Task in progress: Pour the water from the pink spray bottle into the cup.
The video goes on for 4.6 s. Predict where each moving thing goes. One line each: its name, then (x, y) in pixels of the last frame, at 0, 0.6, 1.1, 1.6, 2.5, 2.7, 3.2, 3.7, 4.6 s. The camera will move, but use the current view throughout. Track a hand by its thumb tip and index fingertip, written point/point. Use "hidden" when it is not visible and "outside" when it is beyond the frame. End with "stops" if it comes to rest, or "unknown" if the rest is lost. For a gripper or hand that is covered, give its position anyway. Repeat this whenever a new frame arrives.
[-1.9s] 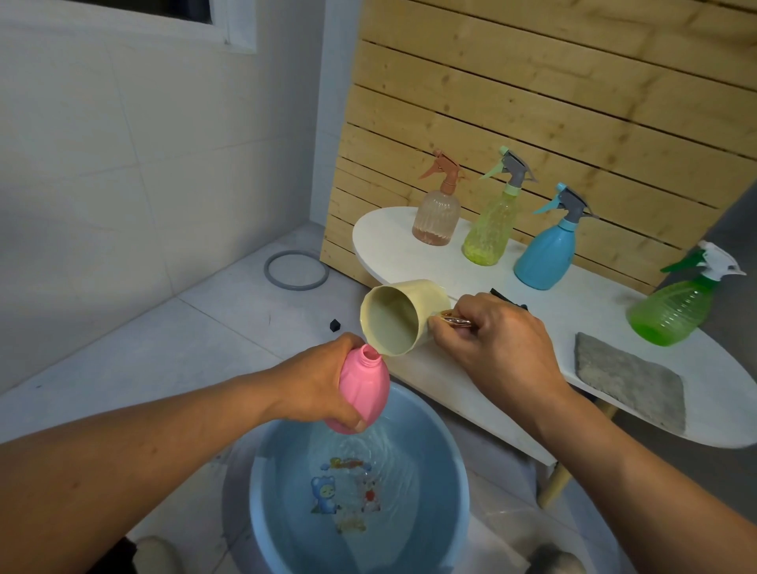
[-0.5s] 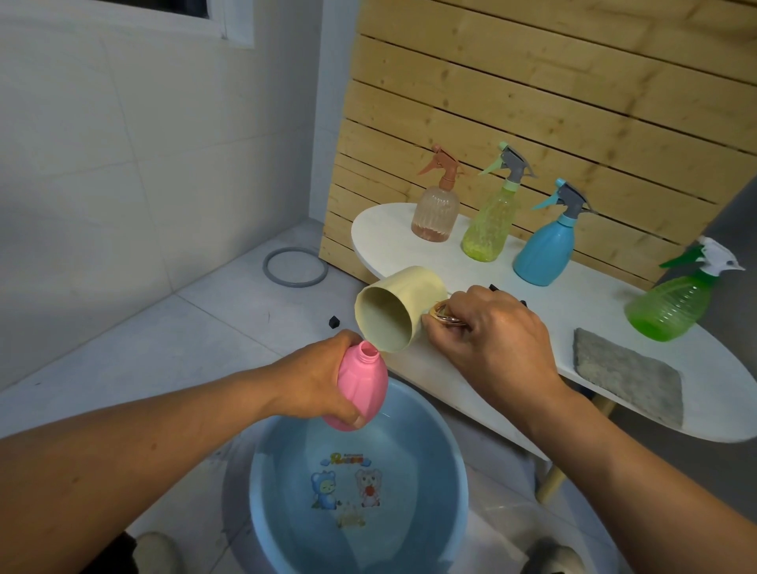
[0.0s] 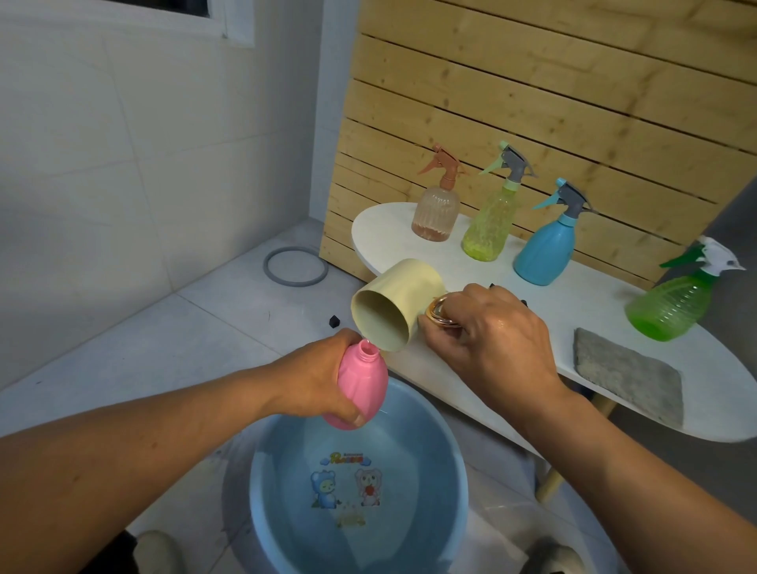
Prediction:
pink spray bottle body: (361, 382) (362, 381) (357, 377) (353, 386) (342, 385) (339, 382) (320, 359) (332, 371) (350, 379)
cream cup with gold handle: (397, 303) (393, 299) (397, 313) (385, 417) (378, 447) (364, 442) (381, 399) (405, 327) (396, 329)
left hand: (365, 423)/(372, 347) (368, 424)/(377, 344) (363, 417)/(369, 342) (353, 432)/(363, 358) (346, 428)/(350, 359) (342, 425)/(347, 356) (328, 394)/(325, 325) (341, 406)/(339, 334) (354, 420)/(357, 345)
right hand: (427, 316)/(453, 333) (423, 317)/(446, 328) (430, 302)/(444, 332) (392, 401)/(404, 421) (393, 452)/(389, 446) (382, 431)/(391, 455) (409, 398)/(423, 408) (441, 317)/(485, 339) (437, 322)/(467, 348)

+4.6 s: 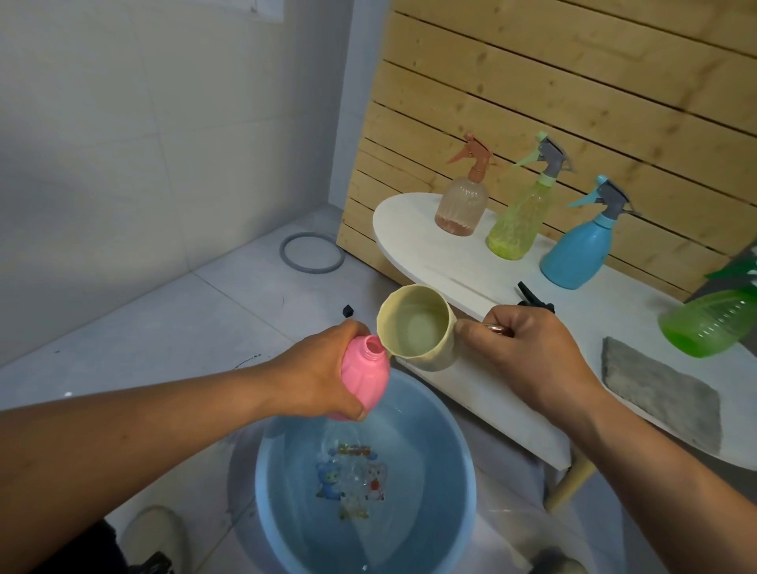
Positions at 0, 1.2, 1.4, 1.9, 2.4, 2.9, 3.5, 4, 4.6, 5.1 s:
pink spray bottle body: (364, 374) (363, 380) (363, 381) (364, 382) (365, 385) stops
left hand: (366, 418)/(374, 340) (366, 425)/(375, 346) (367, 425)/(375, 346) (367, 429)/(376, 348) (367, 431)/(377, 350) stops
right hand: (462, 322)/(492, 352) (457, 322)/(486, 357) (456, 321)/(485, 356) (454, 321)/(482, 355) (453, 323)/(480, 354) (452, 324)/(478, 354) (449, 327)/(477, 355) (451, 327)/(478, 357) (448, 328)/(480, 359) (451, 330)/(485, 362)

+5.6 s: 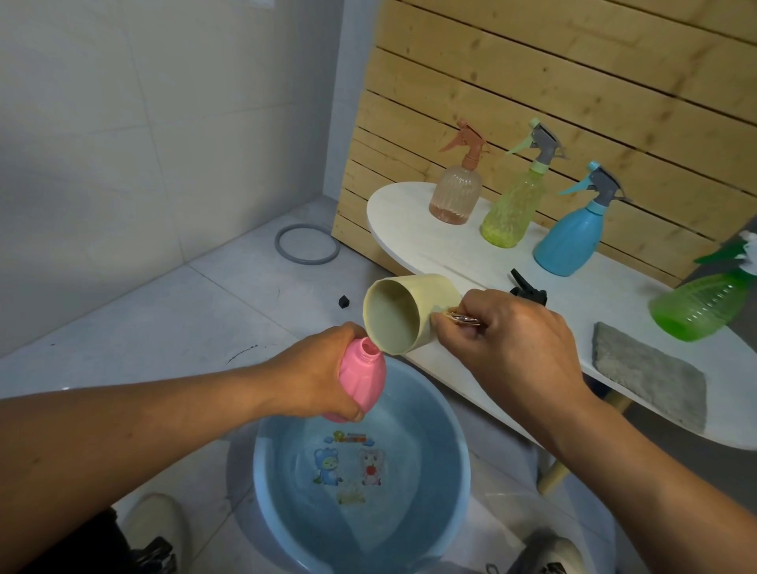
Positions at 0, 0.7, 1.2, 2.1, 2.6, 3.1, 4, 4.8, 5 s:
pink spray bottle body: (361, 376) (361, 377) (361, 377) (361, 375) (365, 370) (374, 354) (370, 351) (354, 330) (356, 329)
cream cup with gold handle: (408, 312) (408, 309) (408, 307) (406, 299) (406, 294) (405, 304) (391, 419) (388, 378) (412, 332)
left hand: (366, 420)/(374, 340) (367, 421)/(375, 341) (368, 423)/(376, 343) (367, 421)/(374, 346) (375, 412)/(383, 333) (386, 400)/(387, 318) (387, 395)/(379, 323) (375, 364)/(356, 290) (378, 362)/(358, 287)
right hand: (440, 315)/(473, 343) (440, 315)/(475, 345) (439, 312)/(474, 344) (433, 310)/(462, 336) (439, 306)/(474, 340) (441, 291)/(449, 321) (415, 439)/(408, 435) (413, 381)/(426, 395) (443, 332)/(459, 351)

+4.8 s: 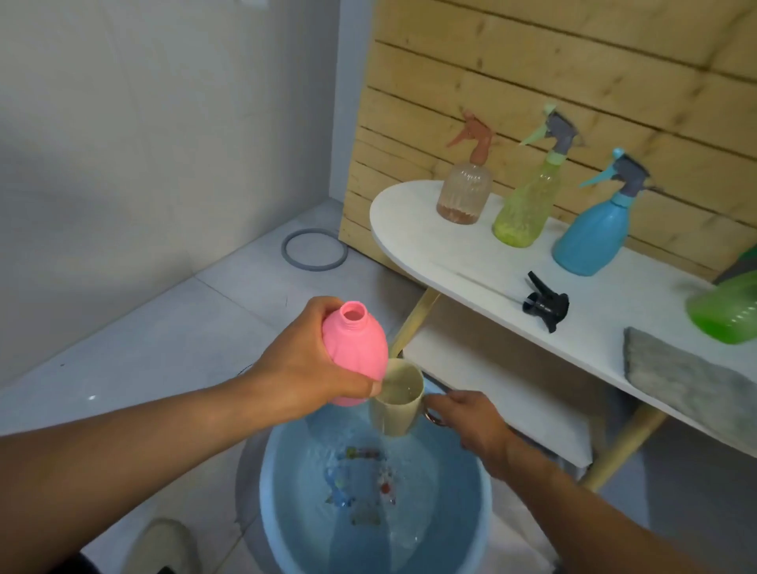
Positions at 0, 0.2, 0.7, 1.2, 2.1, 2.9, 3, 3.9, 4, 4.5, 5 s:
pink spray bottle body: (355, 352) (357, 350) (353, 379) (362, 390) (360, 397) (360, 399) stops
cream cup with gold handle: (397, 396) (420, 349) (436, 286) (414, 310) (406, 321) stops
left hand: (379, 389)/(356, 306) (382, 387)/(358, 303) (370, 421)/(359, 333) (377, 436)/(370, 346) (378, 444)/(370, 351) (379, 447)/(371, 353) stops
right hand: (425, 399)/(439, 415) (454, 348)/(472, 369) (485, 282)/(519, 318) (467, 304)/(503, 340) (457, 314)/(496, 351) (454, 316)/(489, 350) (453, 317)/(488, 351) stops

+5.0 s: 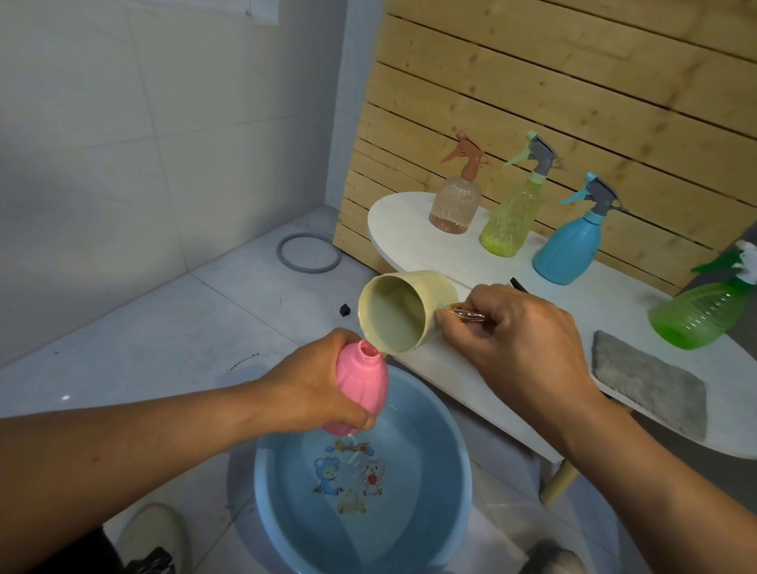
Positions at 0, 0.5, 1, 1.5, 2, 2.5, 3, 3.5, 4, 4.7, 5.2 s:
pink spray bottle body: (361, 385) (360, 386) (361, 385) (362, 387) (362, 386) (362, 386) (363, 385) (365, 381) (362, 373) (367, 374) (366, 362)
cream cup with gold handle: (406, 310) (405, 309) (405, 308) (405, 307) (405, 304) (405, 300) (402, 295) (404, 293) (412, 294) (391, 434) (395, 433)
left hand: (377, 426)/(371, 343) (377, 426)/(371, 344) (379, 427)/(373, 344) (379, 427)/(373, 345) (379, 429)/(374, 347) (379, 429)/(374, 348) (380, 426)/(375, 346) (383, 422)/(379, 343) (379, 414)/(378, 337) (387, 419)/(377, 348) (384, 401)/(375, 337)
right hand: (444, 311)/(472, 337) (444, 313)/(475, 341) (443, 313)/(477, 343) (443, 312)/(478, 341) (441, 310)/(476, 340) (439, 310)/(467, 336) (437, 312)/(461, 325) (438, 310)/(463, 330) (450, 285)/(462, 323) (410, 429)/(409, 436) (401, 443)/(405, 439)

